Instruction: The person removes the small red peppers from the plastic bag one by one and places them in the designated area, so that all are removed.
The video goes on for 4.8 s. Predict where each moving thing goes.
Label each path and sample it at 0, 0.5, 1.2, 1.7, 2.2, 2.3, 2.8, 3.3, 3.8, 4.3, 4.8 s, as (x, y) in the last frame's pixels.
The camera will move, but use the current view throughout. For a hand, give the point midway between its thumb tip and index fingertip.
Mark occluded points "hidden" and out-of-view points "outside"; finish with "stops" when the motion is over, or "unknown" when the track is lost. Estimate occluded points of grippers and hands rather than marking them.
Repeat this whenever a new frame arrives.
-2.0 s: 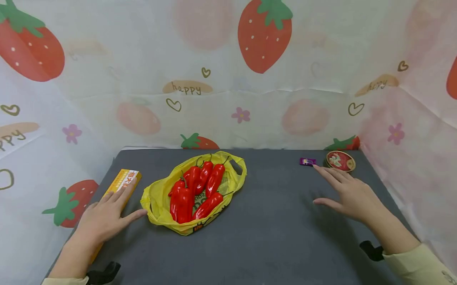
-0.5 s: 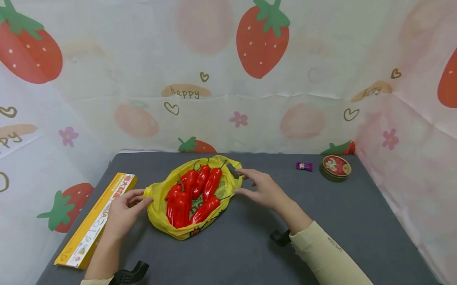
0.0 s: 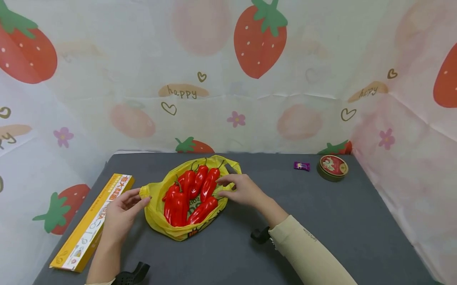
small red pepper: (203, 210) (203, 210) (205, 205) (229, 197) (263, 194) (268, 195) (294, 198) (327, 204) (340, 208) (342, 211) (342, 213)
right hand: (215, 186) (207, 195) (210, 191) (228, 177) (254, 171) (259, 171) (289, 176) (314, 180) (324, 185) (325, 188) (328, 188)

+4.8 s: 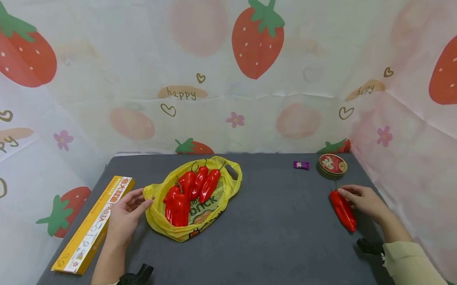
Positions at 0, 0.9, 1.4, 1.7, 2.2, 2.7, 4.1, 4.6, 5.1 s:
small red pepper: (210, 184) (210, 184) (210, 184) (210, 184) (210, 184) (210, 184) (203, 194) (208, 188) (227, 183)
right hand: (328, 186) (292, 174) (265, 174) (254, 176) (235, 175) (219, 169) (205, 177) (205, 168) (224, 163)

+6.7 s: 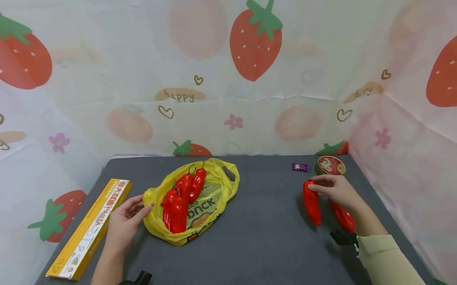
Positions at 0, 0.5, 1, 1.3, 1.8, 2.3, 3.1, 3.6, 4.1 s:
small red pepper: (312, 203) (323, 210) (326, 212) (325, 212) (327, 209) stops
right hand: (302, 180) (311, 187) (312, 189) (311, 190) (314, 185) (298, 176) (256, 177) (232, 180) (207, 183)

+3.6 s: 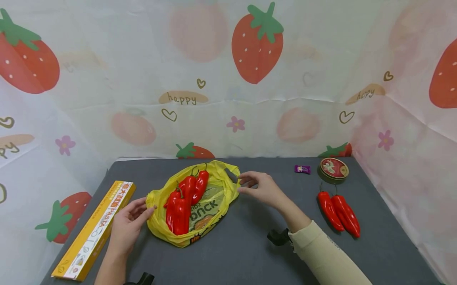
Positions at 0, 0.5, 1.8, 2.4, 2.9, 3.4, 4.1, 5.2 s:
small red pepper: (181, 216) (181, 216) (181, 216) (188, 208) (206, 200) (230, 197) (271, 201) (313, 209)
right hand: (234, 181) (210, 184) (181, 199) (184, 188) (202, 177) (224, 175) (266, 179) (302, 187)

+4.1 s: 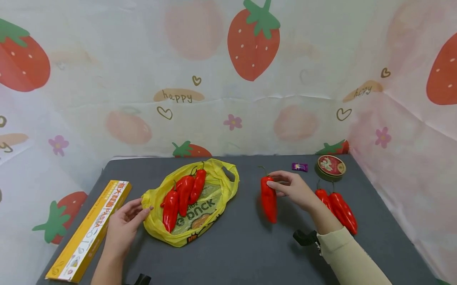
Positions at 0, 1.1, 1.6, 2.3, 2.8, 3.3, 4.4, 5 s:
small red pepper: (268, 199) (310, 208) (314, 211) stops
right hand: (263, 178) (299, 185) (301, 189) (300, 191) (297, 186) (276, 178) (220, 169) (199, 172)

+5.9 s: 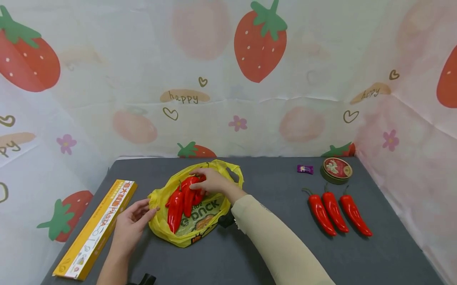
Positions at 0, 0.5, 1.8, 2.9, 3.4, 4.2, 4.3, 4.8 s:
small red pepper: (189, 196) (188, 196) (242, 191) (301, 209) (307, 214) stops
right hand: (190, 178) (190, 176) (235, 169) (285, 185) (293, 189) (295, 190) (295, 189) (282, 183)

